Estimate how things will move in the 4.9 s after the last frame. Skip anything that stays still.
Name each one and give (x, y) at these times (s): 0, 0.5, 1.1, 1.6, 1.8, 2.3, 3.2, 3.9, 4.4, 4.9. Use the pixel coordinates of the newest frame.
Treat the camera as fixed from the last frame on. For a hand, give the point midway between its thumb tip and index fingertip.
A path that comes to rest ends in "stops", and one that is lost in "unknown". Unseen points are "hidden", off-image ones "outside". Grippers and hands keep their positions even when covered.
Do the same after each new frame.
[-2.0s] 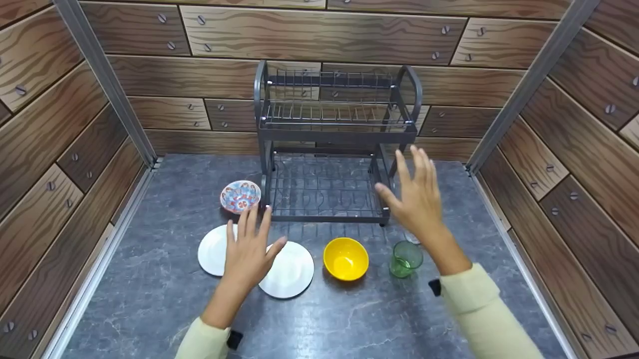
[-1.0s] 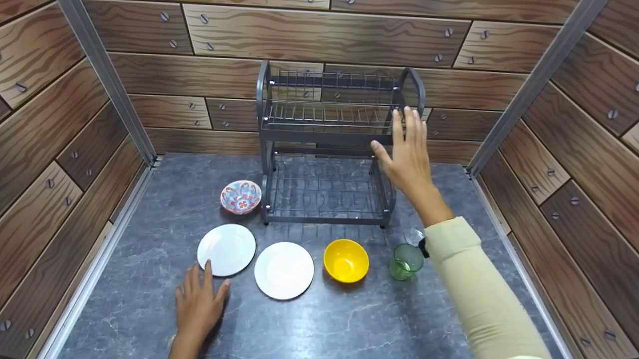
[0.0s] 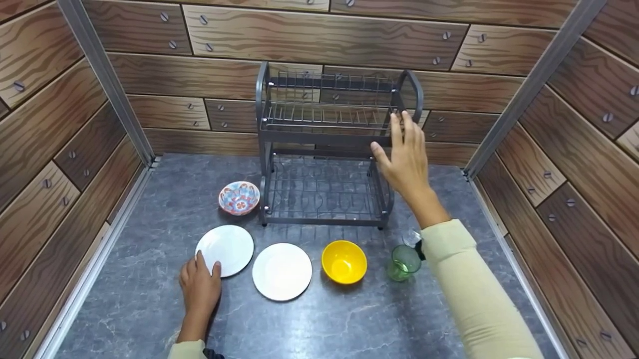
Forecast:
small white plate: (225, 250) (226, 247) (227, 245) (227, 240) (228, 234) (240, 210) (251, 132) (244, 88) (256, 87) (265, 84)
left hand: (220, 260) (223, 256) (221, 250) (223, 243) (225, 238) (234, 217) (237, 141) (233, 97) (249, 93) (268, 94)

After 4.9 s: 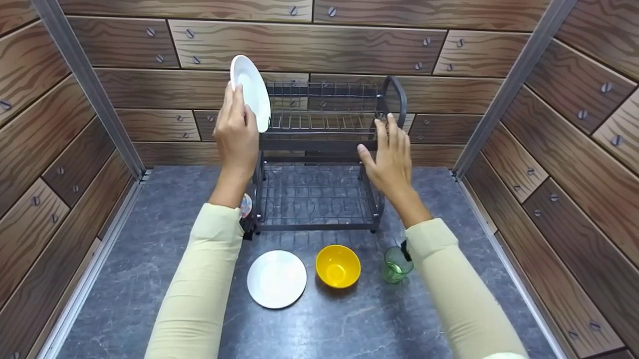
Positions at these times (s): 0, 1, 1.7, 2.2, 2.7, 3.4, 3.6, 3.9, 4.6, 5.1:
small white plate: (251, 94) (263, 94) (268, 93) (262, 95) stops
left hand: (255, 103) (269, 109) (272, 109) (272, 112) (274, 110) (271, 111) (271, 110) (271, 111) (268, 117) (266, 181)

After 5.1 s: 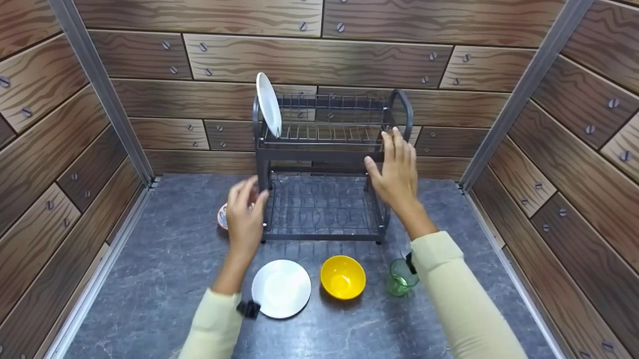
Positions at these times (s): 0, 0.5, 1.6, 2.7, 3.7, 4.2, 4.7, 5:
small white plate: (282, 289) (282, 289) (282, 289) (282, 288) (285, 287) (289, 274) (292, 259) (292, 245)
left hand: (273, 190) (264, 253) (265, 284) (268, 287) (272, 282) (275, 269) (277, 254) (277, 242)

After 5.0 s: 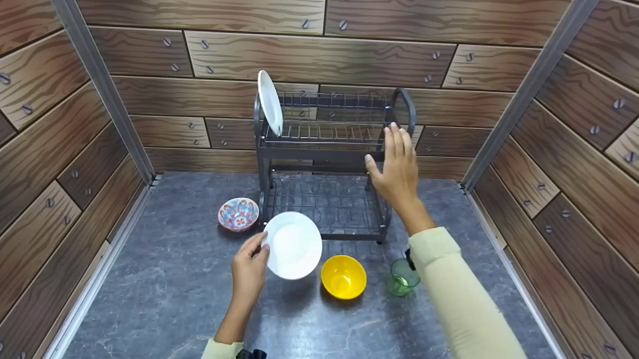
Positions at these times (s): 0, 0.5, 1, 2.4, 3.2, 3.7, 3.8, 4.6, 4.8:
small white plate: (293, 245) (290, 215) (282, 176) (264, 105) (274, 104) (283, 104) stops
left hand: (278, 241) (273, 214) (265, 180) (259, 112) (279, 116) (286, 117) (286, 117) (292, 121) (290, 121)

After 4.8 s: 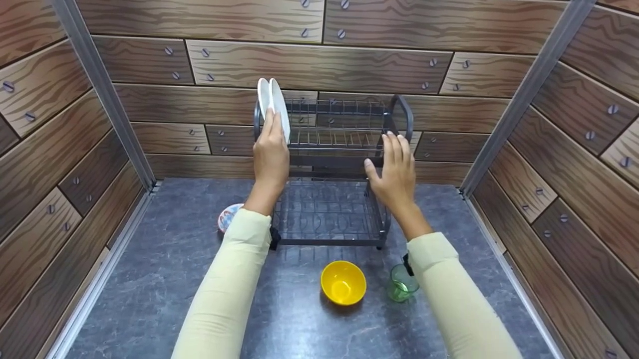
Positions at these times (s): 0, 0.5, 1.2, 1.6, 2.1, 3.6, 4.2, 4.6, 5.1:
left hand: (290, 127) (288, 126) (290, 126) (292, 129) (297, 157) (397, 270) (411, 272) (417, 276) (418, 280)
right hand: (384, 154) (383, 154) (384, 154) (384, 154) (384, 154) (388, 156) (407, 196) (423, 237) (433, 266)

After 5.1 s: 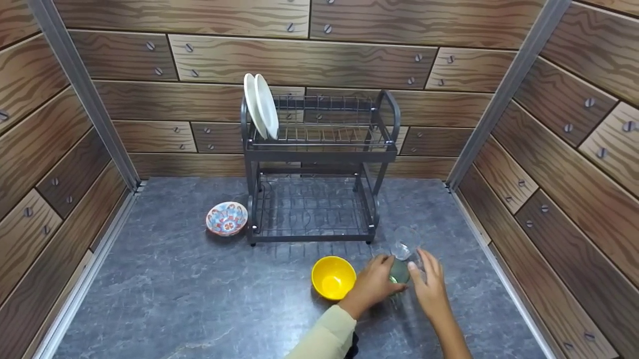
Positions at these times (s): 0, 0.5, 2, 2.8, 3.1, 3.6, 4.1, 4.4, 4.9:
green drinking glass: (397, 272) (388, 267) (367, 253) (364, 224) (355, 216) (349, 213) (345, 208) (344, 204) (342, 194)
left hand: (407, 272) (396, 256) (349, 248) (298, 236) stops
right hand: (421, 258) (425, 262) (389, 253) (377, 220) (368, 213) (362, 206) (358, 200) (357, 196) (354, 187)

